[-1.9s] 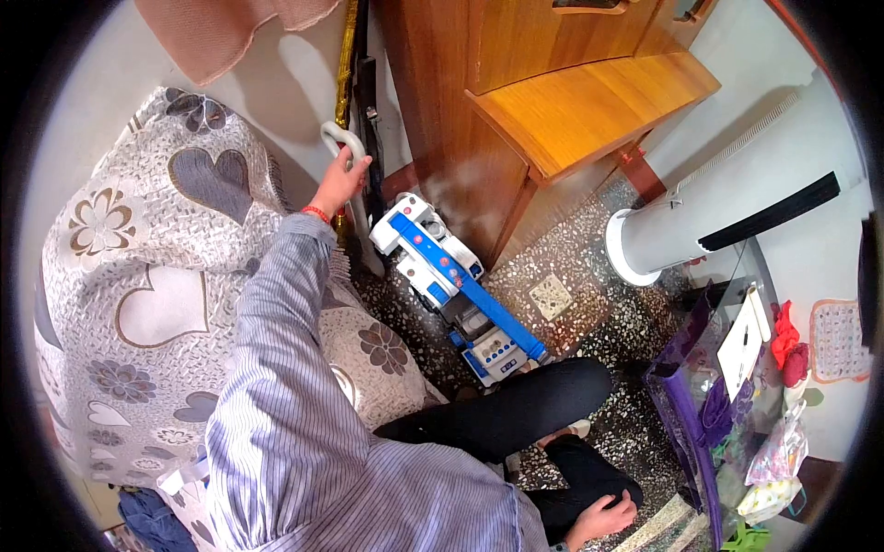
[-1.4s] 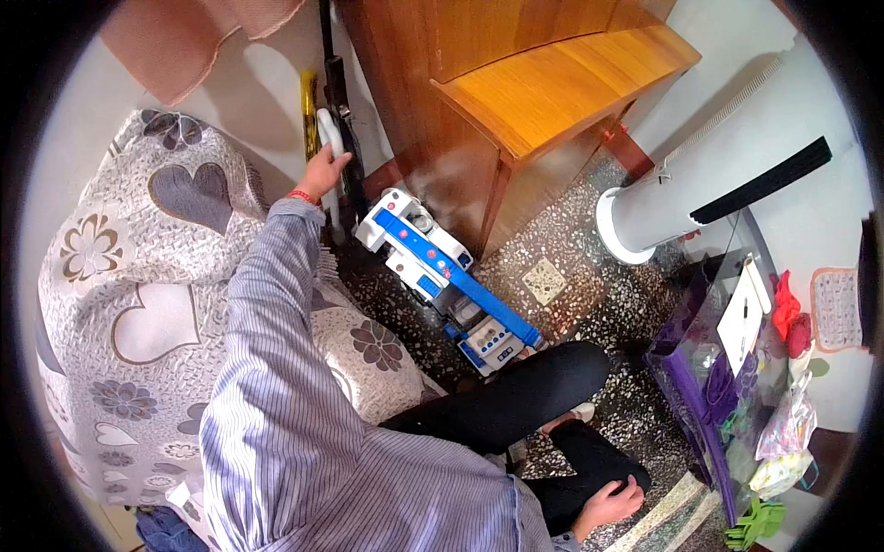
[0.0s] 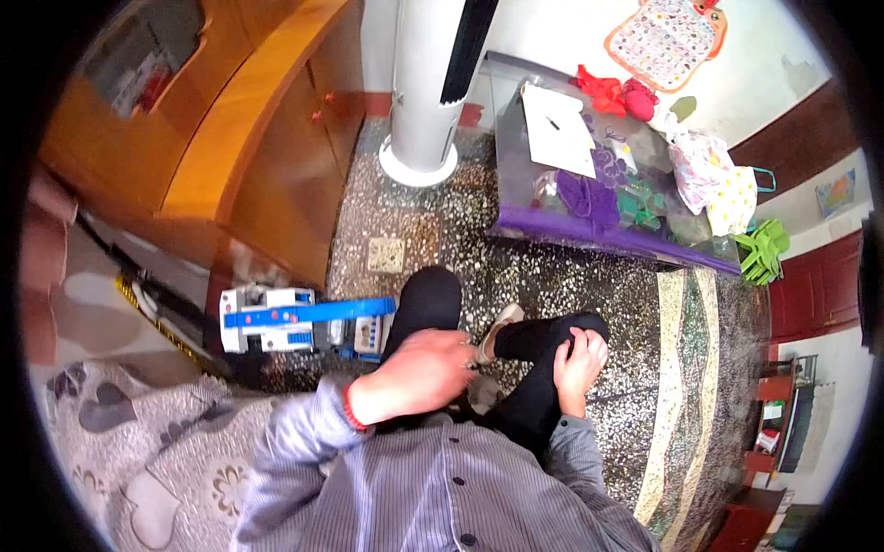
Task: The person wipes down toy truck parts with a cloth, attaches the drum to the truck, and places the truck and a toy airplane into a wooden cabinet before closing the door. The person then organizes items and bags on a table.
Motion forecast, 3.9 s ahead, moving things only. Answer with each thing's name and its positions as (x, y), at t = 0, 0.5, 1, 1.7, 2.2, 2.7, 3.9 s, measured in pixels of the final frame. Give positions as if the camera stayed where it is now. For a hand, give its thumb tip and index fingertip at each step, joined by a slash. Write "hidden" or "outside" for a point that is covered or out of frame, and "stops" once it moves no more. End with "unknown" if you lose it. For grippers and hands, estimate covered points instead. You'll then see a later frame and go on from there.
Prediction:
left hand: (466, 380)/(474, 355) outside/(555, 540) outside/(549, 539) (521, 542)/(542, 527) (538, 541)/(560, 526) (546, 523)/(566, 507) (465, 313)/(468, 288)

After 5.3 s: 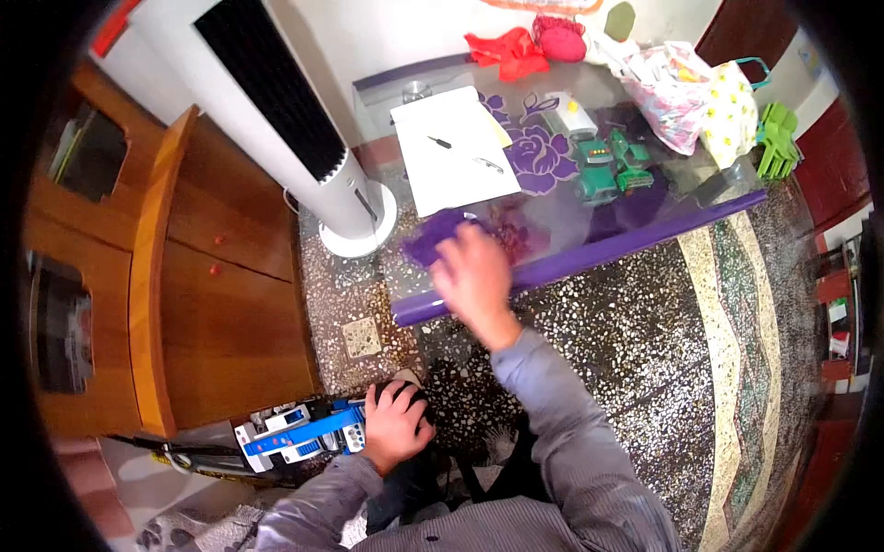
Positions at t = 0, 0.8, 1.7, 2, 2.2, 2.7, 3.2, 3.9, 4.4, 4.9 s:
purple cloth: (439, 237) (709, 444) outside outside outside outside (776, 443) (824, 303) (751, 209) (708, 179)
left hand: (423, 422)/(422, 405) (521, 496)/(512, 487) unknown
right hand: (441, 268)/(448, 247) (723, 456)/(725, 451) outside outside outside outside (792, 476)/(784, 486) (837, 299)/(832, 295) (775, 201)/(769, 189) (734, 94)/(727, 81)

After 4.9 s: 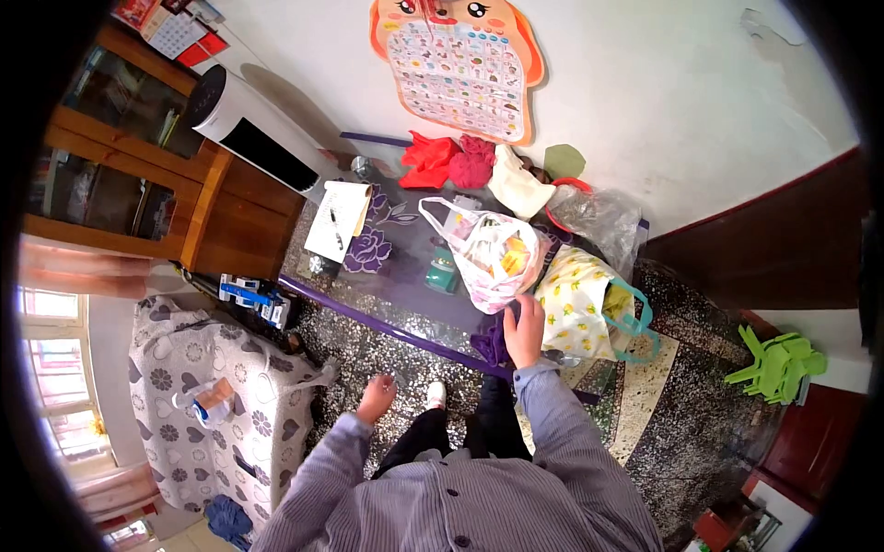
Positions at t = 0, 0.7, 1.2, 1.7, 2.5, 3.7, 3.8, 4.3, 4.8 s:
pink and white patterned bag: (497, 259) (495, 249) (418, 192) (370, 139) (368, 147) stops
yellow-print tote bag with teal handles: (583, 304) (583, 304) (583, 304) (583, 304) (583, 304) (581, 303) (580, 303) (574, 304) (461, 234)
left hand: (395, 386)/(392, 385) (447, 214)/(452, 218) (406, 171)/(426, 174) (330, 113)/(334, 110) (336, 154)/(346, 157) (371, 384)/(359, 374) (370, 385)/(359, 375) (362, 411)/(355, 405) (352, 392)/(349, 390)
right hand: (508, 312)/(519, 296) (496, 263)/(503, 261) (402, 193)/(407, 170) (506, 321)/(523, 312) (644, 367)/(642, 371) (632, 330)/(636, 333) (638, 327)/(644, 337) (637, 311)/(633, 315) (472, 193)/(474, 193)

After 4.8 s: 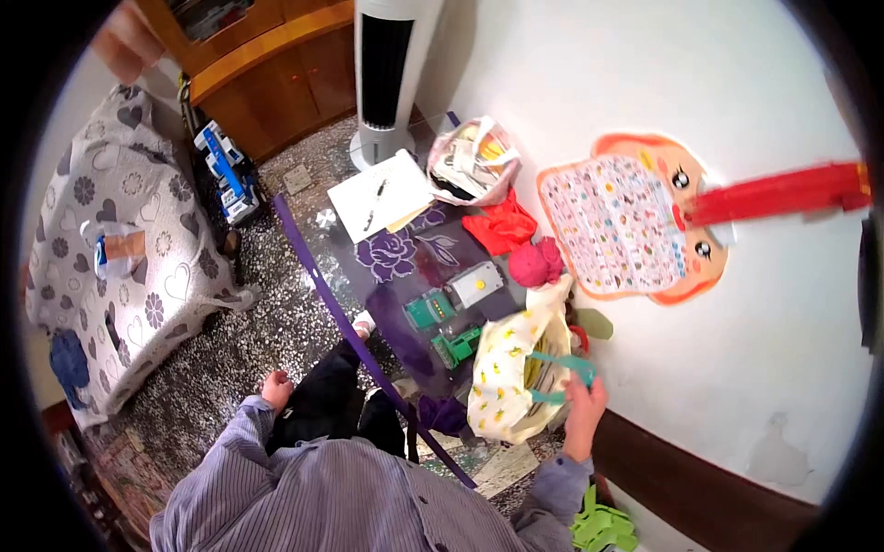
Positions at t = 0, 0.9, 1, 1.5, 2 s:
yellow-print tote bag with teal handles: (521, 370) (502, 223) (500, 221) (494, 214) (494, 214)
left hand: (290, 383)/(285, 374) (285, 395)/(284, 396) (291, 400)/(293, 400) (298, 445)/(300, 440) (227, 456)/(232, 452)
right hand: (572, 375)/(571, 373) (539, 227)/(559, 206) (532, 247)/(547, 225) (433, 394)/(433, 382) (338, 345)/(345, 340)

